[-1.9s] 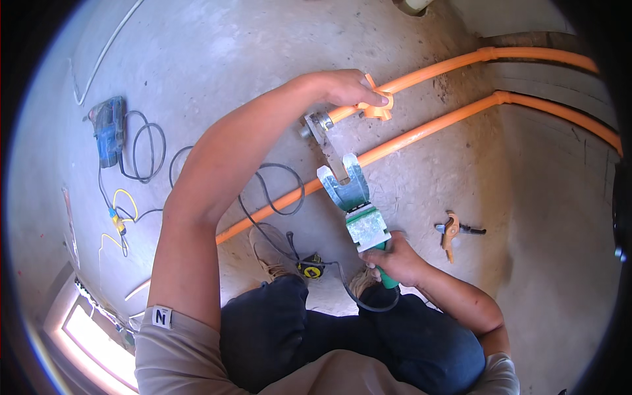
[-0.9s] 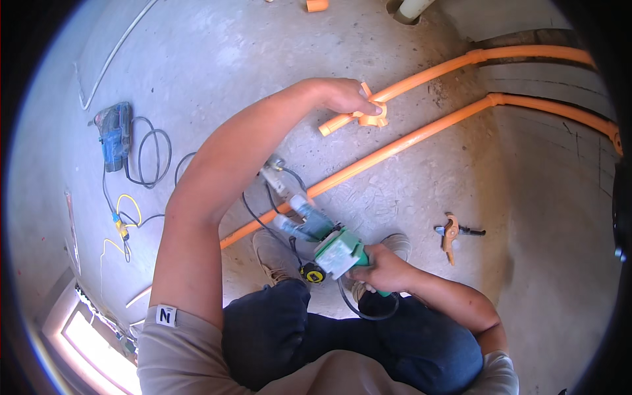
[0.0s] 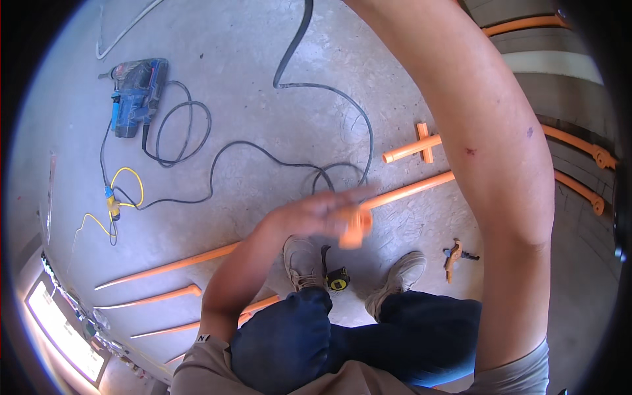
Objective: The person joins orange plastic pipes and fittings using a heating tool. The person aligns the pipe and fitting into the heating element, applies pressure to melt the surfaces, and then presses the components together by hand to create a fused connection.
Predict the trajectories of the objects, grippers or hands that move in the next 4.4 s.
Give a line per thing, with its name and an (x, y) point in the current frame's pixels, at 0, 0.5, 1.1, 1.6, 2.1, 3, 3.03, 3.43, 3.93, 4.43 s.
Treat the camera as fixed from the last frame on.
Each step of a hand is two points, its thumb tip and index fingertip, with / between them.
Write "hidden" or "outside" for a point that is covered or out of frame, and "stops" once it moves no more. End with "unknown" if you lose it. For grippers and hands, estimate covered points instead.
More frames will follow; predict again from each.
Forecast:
green pipe welding tool: (300, 52) (281, 35) (270, 25) (272, 33) (236, 40) (241, 48) stops
orange tee fitting: (354, 226) (210, 106) (299, 196) (299, 193) (288, 213) (335, 184) (337, 184) (368, 176) (363, 167) (365, 167)
long orange pipe with elbow: (427, 143) (427, 143) (427, 143) (427, 143) (427, 143) (427, 143) (427, 143) (427, 143) (427, 143) (460, 144)
black power cord of the welding tool: (355, 148) (355, 148) (355, 148) (355, 148) (355, 148) (340, 158) (340, 158) (232, 192) (270, 188) (270, 188)
left hand: (345, 233)/(370, 196) (206, 111)/(213, 96) (291, 200)/(313, 189) (291, 193)/(315, 187) (280, 213)/(305, 212) (326, 187)/(345, 180) (328, 188)/(347, 180) (374, 181)/(371, 172) (369, 167)/(364, 162) (370, 165)/(364, 161)

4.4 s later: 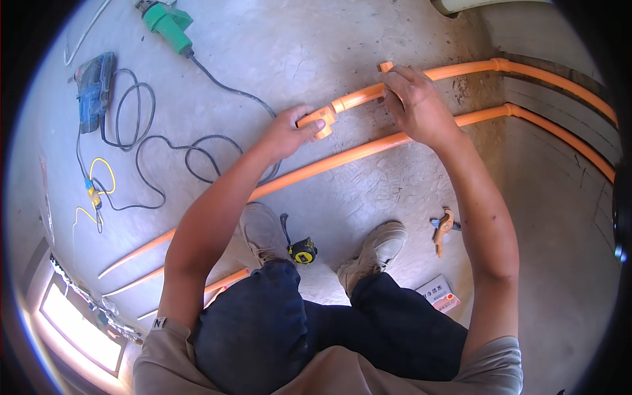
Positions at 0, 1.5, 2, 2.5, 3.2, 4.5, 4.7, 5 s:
orange tee fitting: (321, 120) (328, 115) (332, 112) (335, 110) stops
left hand: (324, 117)/(321, 115) (333, 112)/(328, 109) (339, 107)/(336, 105) (345, 107)/(342, 103) (348, 106)/(344, 100) stops
right hand: (391, 93)/(384, 78) (395, 84)/(415, 85) (399, 86)/(416, 86) stops

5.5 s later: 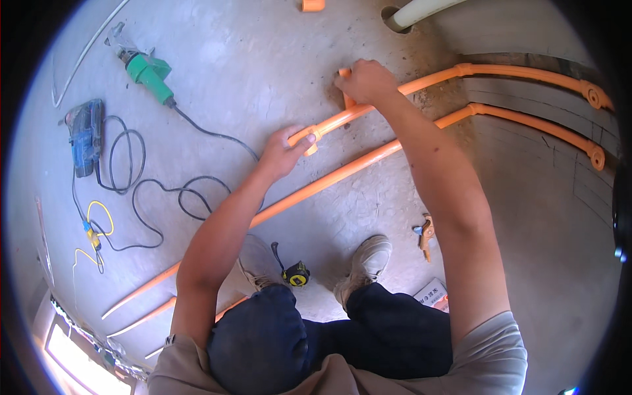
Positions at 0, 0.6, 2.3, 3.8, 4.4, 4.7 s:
long orange pipe with elbow: (397, 93) (397, 90) (379, 97) (393, 97) (375, 101) (369, 103)
short orange pipe offcut: (348, 89) (331, 62) stops
left hand: (314, 134)/(309, 128) (314, 134)/(305, 121) (309, 147)/(298, 120) stops
right hand: (342, 79)/(356, 80) (343, 123)/(344, 112) (377, 108)/(380, 97) stops

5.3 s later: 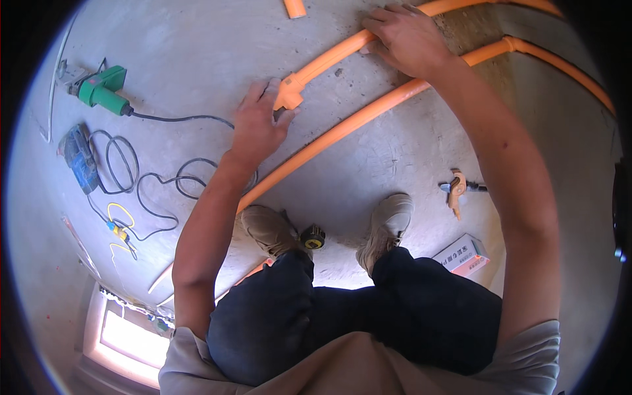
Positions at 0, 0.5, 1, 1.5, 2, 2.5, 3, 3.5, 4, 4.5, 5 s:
long orange pipe with elbow: (385, 28) (400, 24) (395, 20) (397, 22) (397, 25) (401, 23) (397, 15) (360, 30) (358, 33) (393, 17) (389, 15)
left hand: (295, 106)/(280, 78) (300, 107)/(282, 77) (284, 85)/(275, 101) (292, 79)/(281, 111) (295, 81)/(282, 114) (294, 79)/(280, 111) (288, 73)/(270, 101) (293, 104)/(274, 84) (295, 103)/(283, 79) (291, 100)/(277, 73) (289, 103)/(273, 70)
right hand: (375, 47)/(378, 34) (377, 42)/(374, 20) (373, 39)/(374, 14) (371, 42)/(371, 17) (372, 43)/(370, 19) (372, 43)/(373, 20) (344, 50)/(336, 27) (345, 58)/(348, 50) (346, 65)/(339, 46) (346, 49)/(341, 37) (398, 192)/(396, 177)

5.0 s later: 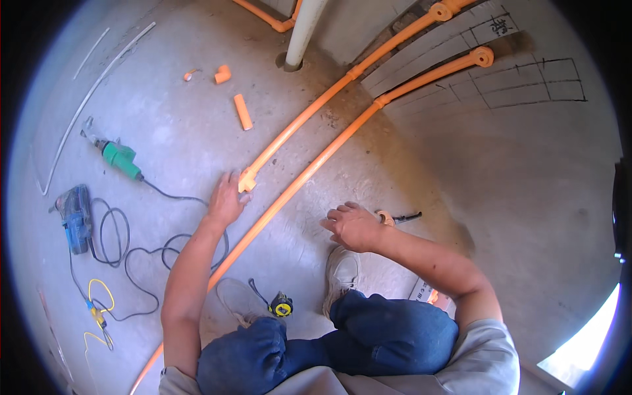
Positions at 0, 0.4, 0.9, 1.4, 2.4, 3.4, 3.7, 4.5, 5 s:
left hand: (249, 191)/(237, 168) (241, 198)/(227, 176) (253, 192)/(244, 165) (252, 190)/(245, 164) (250, 190)/(242, 164) (253, 191)/(254, 160) stops
right hand: (336, 234)/(332, 225) (327, 206)/(323, 199) (325, 139)/(321, 129) (308, 126)/(308, 116) (298, 130)/(302, 111) (305, 128)/(308, 113) (305, 129)/(309, 115) (300, 130)/(304, 114) (298, 135)/(302, 117)

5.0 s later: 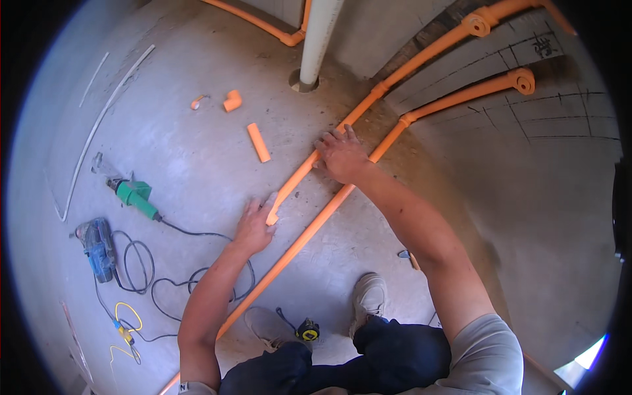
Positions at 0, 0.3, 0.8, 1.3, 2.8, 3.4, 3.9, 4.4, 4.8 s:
orange tee fitting: (272, 215) (271, 214) (273, 215) (273, 216) (273, 216) (273, 216) (280, 210) (282, 205) (270, 213)
long orange pipe with elbow: (327, 145) (331, 143) (329, 146) (336, 147) (361, 113) (334, 149) (337, 147) (335, 142) (316, 149)
small orange pipe plug: (196, 104) (196, 104) (196, 104) (196, 104) (354, 96) (175, 162) stops
left hand: (273, 223)/(272, 191) (273, 223)/(273, 190) (275, 227)/(270, 195) (208, 125)/(204, 114) (356, 99)/(351, 94) (236, 173)/(224, 162) (282, 219)/(280, 201) (274, 212)/(277, 196) (262, 223)/(261, 204)
right hand: (318, 162)/(321, 141) (330, 149)/(335, 128) (331, 156)/(335, 133) (335, 153)/(339, 127) (328, 156)/(327, 140) (337, 154)/(338, 127) (343, 150)/(342, 124) (343, 139)/(341, 116) (360, 236)/(361, 223)

